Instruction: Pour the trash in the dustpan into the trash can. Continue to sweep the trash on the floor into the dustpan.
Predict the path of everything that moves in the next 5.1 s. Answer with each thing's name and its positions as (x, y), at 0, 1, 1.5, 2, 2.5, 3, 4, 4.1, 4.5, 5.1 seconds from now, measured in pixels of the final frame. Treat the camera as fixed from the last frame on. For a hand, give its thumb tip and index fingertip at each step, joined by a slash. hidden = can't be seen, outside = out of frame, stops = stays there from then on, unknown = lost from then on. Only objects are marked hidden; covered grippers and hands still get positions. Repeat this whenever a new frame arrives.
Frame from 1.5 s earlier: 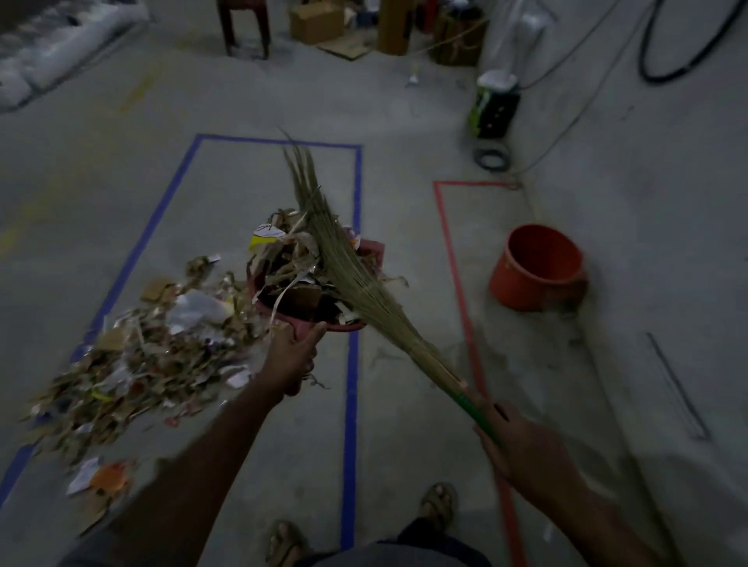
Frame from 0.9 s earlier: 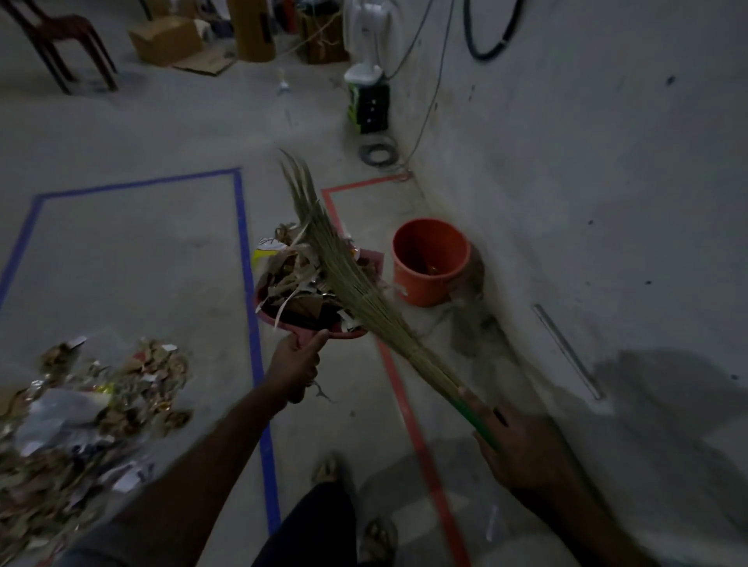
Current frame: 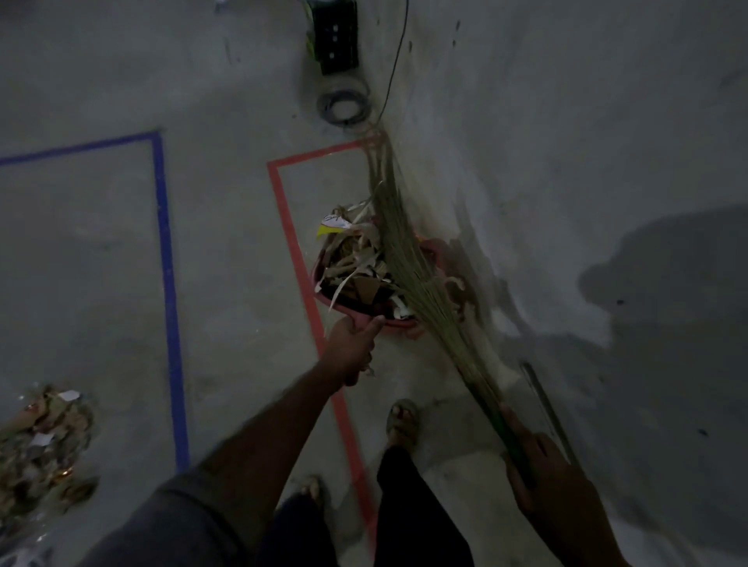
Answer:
red plastic dustpan: (374, 290) (349, 258) (339, 246) (219, 278) outside outside outside outside outside outside
grass broom with green handle: (435, 313) (421, 277) (414, 260) (291, 251) outside outside outside outside outside outside

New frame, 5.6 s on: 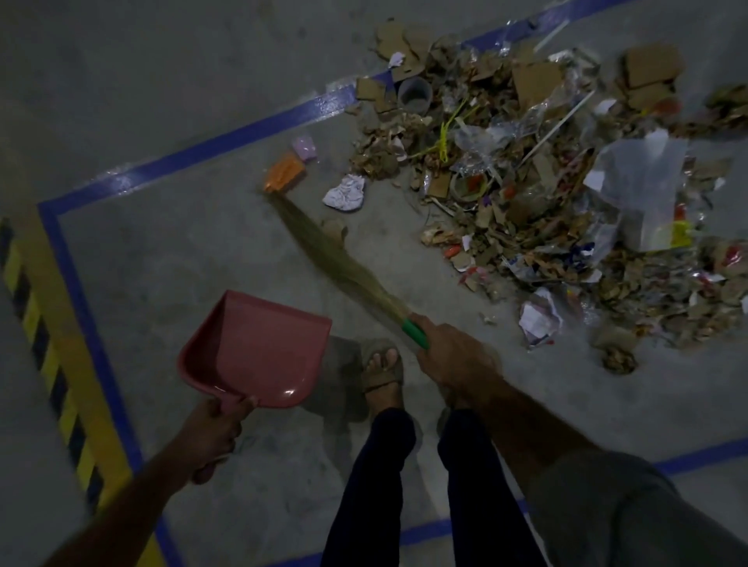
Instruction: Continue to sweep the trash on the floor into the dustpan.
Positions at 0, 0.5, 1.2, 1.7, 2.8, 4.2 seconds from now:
red plastic dustpan: (257, 351) (339, 294) (411, 260) hidden hidden hidden
grass broom with green handle: (360, 283) (505, 293) (586, 224) hidden hidden hidden
left hand: (257, 399)/(236, 415) (337, 343)/(322, 358) (405, 289)/(393, 299) unknown
right hand: (417, 344)/(414, 309) (559, 431)/(570, 384) (642, 334)/(639, 288) unknown

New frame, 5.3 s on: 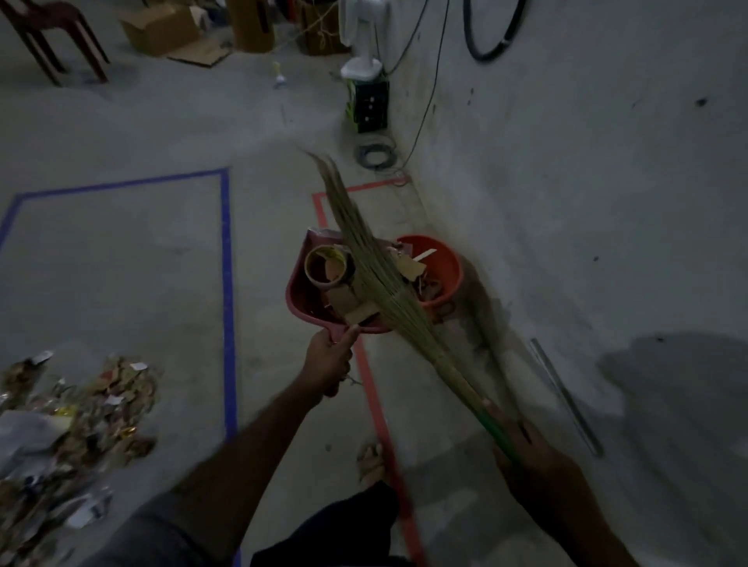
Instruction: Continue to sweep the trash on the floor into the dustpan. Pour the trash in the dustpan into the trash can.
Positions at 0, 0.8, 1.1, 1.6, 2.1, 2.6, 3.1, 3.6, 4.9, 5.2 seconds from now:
red plastic dustpan: (342, 285) (407, 233) (413, 232) (408, 247) (410, 234) (385, 219) (285, 268) (78, 526) outside outside
grass broom with green handle: (409, 321) (454, 246) (454, 242) (452, 252) (467, 239) (425, 209) (336, 234) (158, 414) outside outside
cardboard tape ring: (326, 265) (396, 221) (405, 223) (413, 234) hidden hidden hidden hidden hidden hidden
left hand: (356, 327)/(345, 345) (417, 257)/(413, 266) (423, 252)/(419, 257) (422, 259)/(417, 265) (414, 245)/(408, 254) (395, 240)/(392, 250) (312, 294)/(314, 309) (145, 528)/(158, 551) outside outside
right hand: (496, 458)/(487, 396) (508, 325)/(506, 284) (500, 299)/(496, 266) (479, 289)/(477, 271) (491, 284)/(493, 267) (477, 260)/(473, 239) (418, 280)/(405, 251) (308, 418)/(267, 388) outside outside

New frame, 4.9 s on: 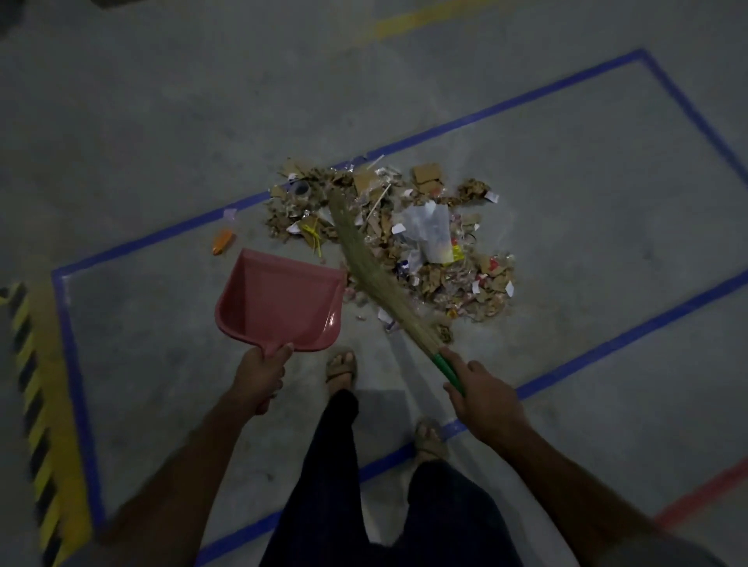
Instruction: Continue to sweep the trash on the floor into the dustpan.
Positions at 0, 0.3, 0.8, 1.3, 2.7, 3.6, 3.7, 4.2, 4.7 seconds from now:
red plastic dustpan: (283, 302) (284, 278) (327, 280) (317, 296) (368, 278) (340, 211) (338, 199) (289, 192) (334, 324)
grass broom with green handle: (386, 295) (358, 304) (406, 315) (413, 295) (407, 284) (407, 244) (409, 238) (370, 238) (420, 427)
left hand: (291, 343)/(280, 360) (283, 312)/(273, 321) (323, 308)/(315, 310) (311, 322)/(304, 326) (369, 291)/(363, 298) (354, 248)/(341, 262) (352, 239)/(336, 257) (304, 248)/(285, 270) (339, 382)/(312, 394)
right hand: (445, 380)/(445, 344) (394, 351)/(392, 328) (460, 361)/(455, 341) (464, 339)/(461, 319) (459, 333)/(450, 313) (487, 370)/(486, 325) (494, 376)/(494, 328) (465, 431)/(473, 376) outside

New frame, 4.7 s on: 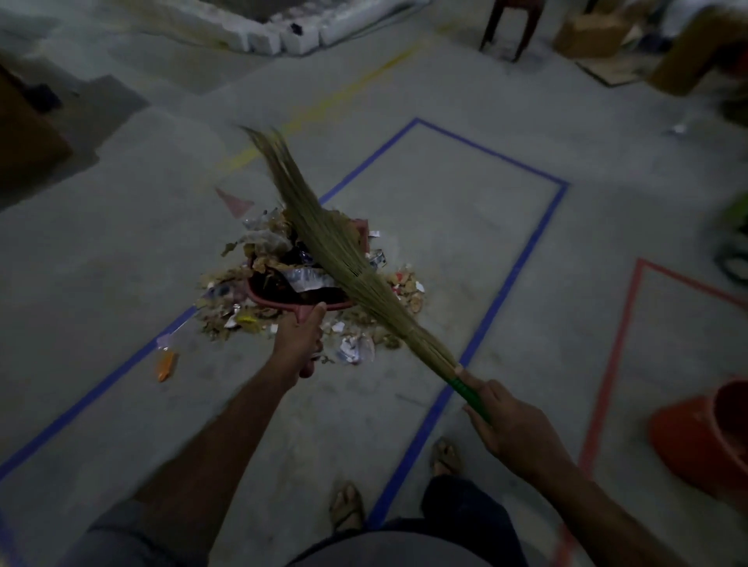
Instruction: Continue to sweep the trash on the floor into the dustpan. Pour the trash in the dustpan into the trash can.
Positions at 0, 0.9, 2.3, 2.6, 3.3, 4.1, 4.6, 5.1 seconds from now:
red plastic dustpan: (304, 271) outside outside outside outside outside (564, 502) (413, 404)
grass broom with green handle: (372, 292) outside outside outside outside outside (634, 408) (463, 333)
left hand: (321, 305)/(310, 322) outside outside outside outside outside (591, 537)/outside (441, 440)/(445, 460)
right hand: (471, 410)/(463, 370) outside outside outside outside outside (741, 504)/(730, 453) (550, 394)/(535, 356)

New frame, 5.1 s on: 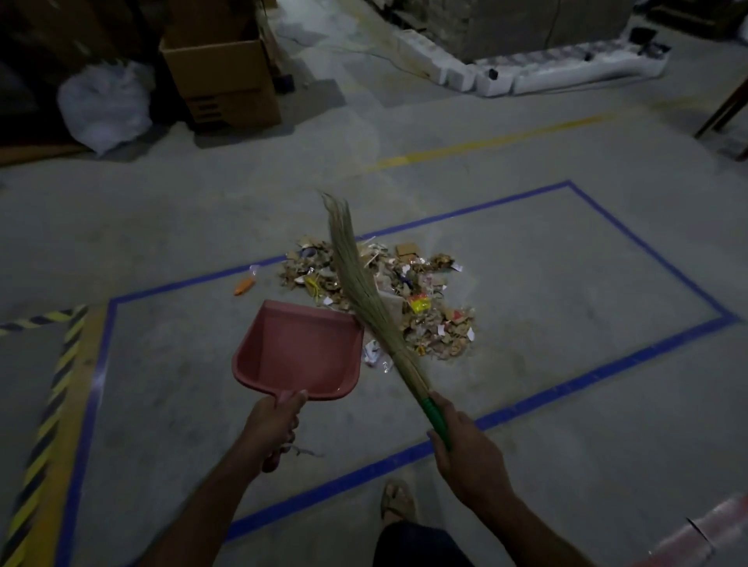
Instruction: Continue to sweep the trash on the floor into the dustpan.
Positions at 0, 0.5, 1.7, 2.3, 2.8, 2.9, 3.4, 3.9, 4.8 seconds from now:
red plastic dustpan: (300, 351) (284, 284) (321, 307) (299, 319) (292, 310) (287, 311) (287, 305) (317, 302) (344, 308)
grass broom with green handle: (380, 325) (368, 278) (369, 325) (360, 345) (347, 315) (331, 311) (350, 300) (383, 276) (375, 308)
translucent plastic bag: (390, 306) (390, 306) (390, 306) (390, 306) (390, 306) (390, 306) (390, 306) (390, 306) (338, 307)
left hand: (305, 393)/(296, 409) (286, 314)/(278, 322) (313, 324)/(305, 323) (290, 334)/(282, 335) (286, 328)/(277, 328) (280, 327)/(272, 328) (281, 321)/(274, 323) (309, 316)/(303, 318) (343, 316)/(336, 319)
right hand: (429, 427)/(437, 385) (393, 345)/(402, 319) (364, 353)/(375, 342) (390, 372)/(387, 361) (372, 353)/(374, 336) (357, 352)/(359, 336) (371, 334)/(373, 321) (402, 316)/(404, 301) (416, 338)/(409, 323)

